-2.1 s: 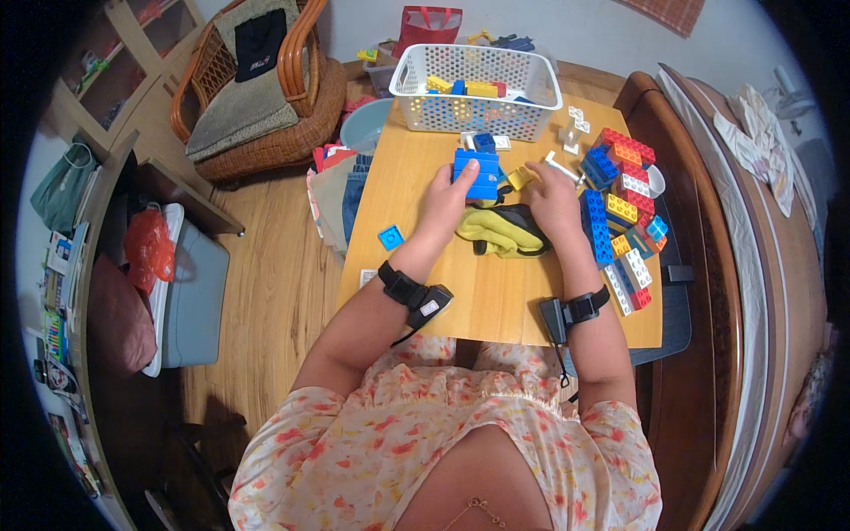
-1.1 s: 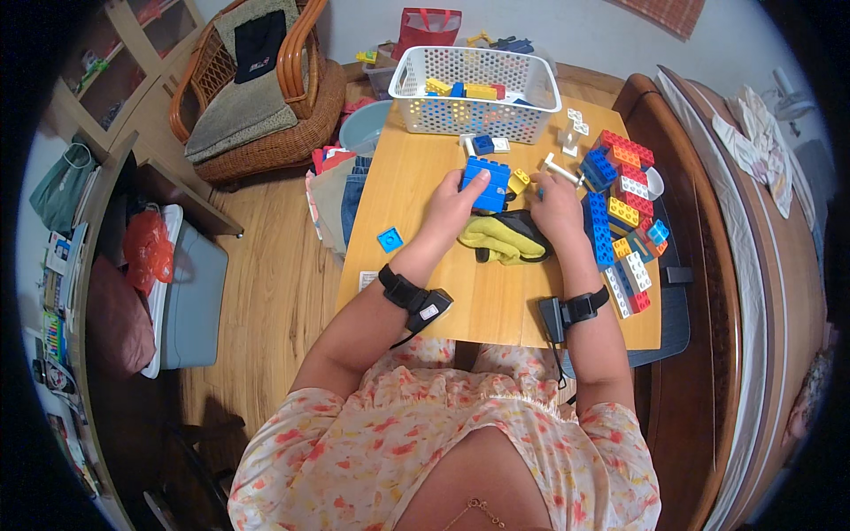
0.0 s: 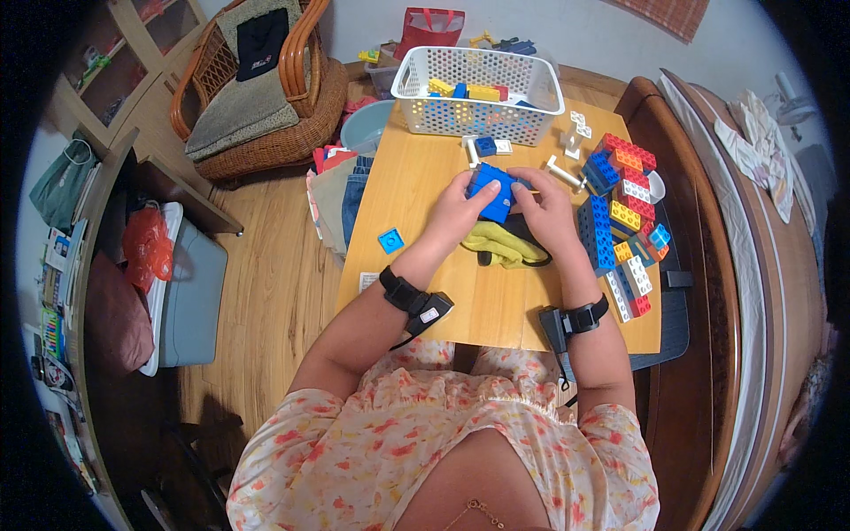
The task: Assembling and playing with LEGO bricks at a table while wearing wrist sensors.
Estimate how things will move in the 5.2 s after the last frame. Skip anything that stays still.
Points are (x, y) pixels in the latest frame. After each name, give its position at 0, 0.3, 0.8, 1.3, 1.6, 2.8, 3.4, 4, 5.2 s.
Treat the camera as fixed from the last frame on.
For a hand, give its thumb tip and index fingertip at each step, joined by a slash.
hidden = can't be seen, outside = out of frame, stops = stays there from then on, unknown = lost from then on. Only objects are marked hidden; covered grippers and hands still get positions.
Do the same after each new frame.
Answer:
dark blue brick stack: (494, 192) (489, 200) (490, 201) (492, 204) (495, 205) (491, 209) (491, 211) (497, 213) (501, 219)
light blue sloped brick: (528, 182) (525, 185) (519, 189) (525, 185) (528, 182) (517, 181) (517, 180) (512, 180) (494, 181)
left hand: (495, 179)/(490, 176) (490, 175)/(487, 176) (491, 177)/(488, 176) (495, 180)/(492, 177) (497, 182)/(494, 178) (497, 185)/(494, 179) (499, 190)/(496, 182) (508, 205)/(502, 185) (511, 206)/(503, 188)

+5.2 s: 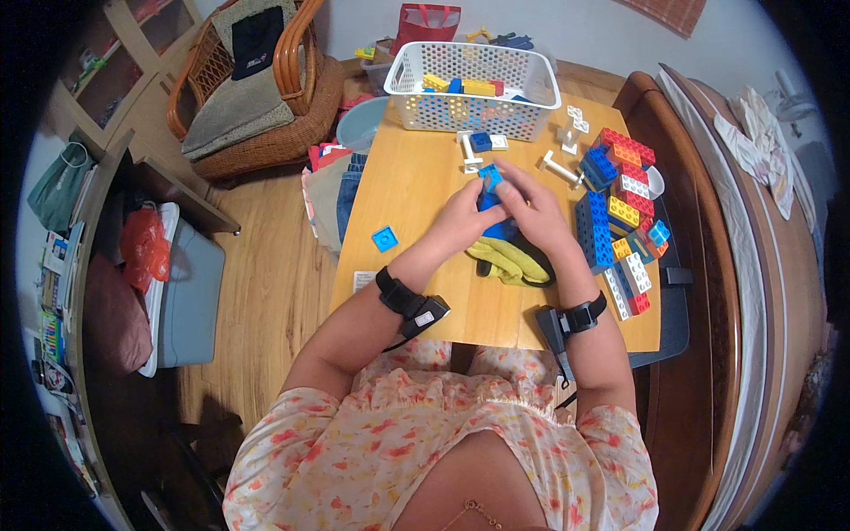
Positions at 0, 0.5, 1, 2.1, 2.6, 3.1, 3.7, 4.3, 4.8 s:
dark blue brick stack: (497, 216) (500, 210) (495, 214) (481, 194) (484, 196) (494, 200) (489, 199) (485, 204) (486, 208)
light blue sloped brick: (490, 178) (492, 179) (487, 186) (470, 161) (471, 163) (481, 170) (482, 171) (480, 181) (477, 177)
light blue sloped brick: hidden hidden hidden hidden (518, 171) (525, 166) (510, 173) (505, 187) (502, 183)
left hand: (507, 204)/(499, 185) (503, 201)/(493, 183) (507, 206)/(498, 189) (485, 169)/(487, 169) (487, 170)/(489, 170) (503, 182)/(497, 170) (501, 188)/(492, 168) (487, 202)/(489, 176) (488, 199)/(490, 174)
right hand: (507, 180)/(504, 158) (517, 191)/(512, 179) (519, 191)/(523, 180) (499, 196)/(502, 181) (532, 156)/(520, 164) (538, 154)/(519, 156) (509, 172)/(509, 159) (497, 202)/(499, 174) (512, 171)/(498, 163)

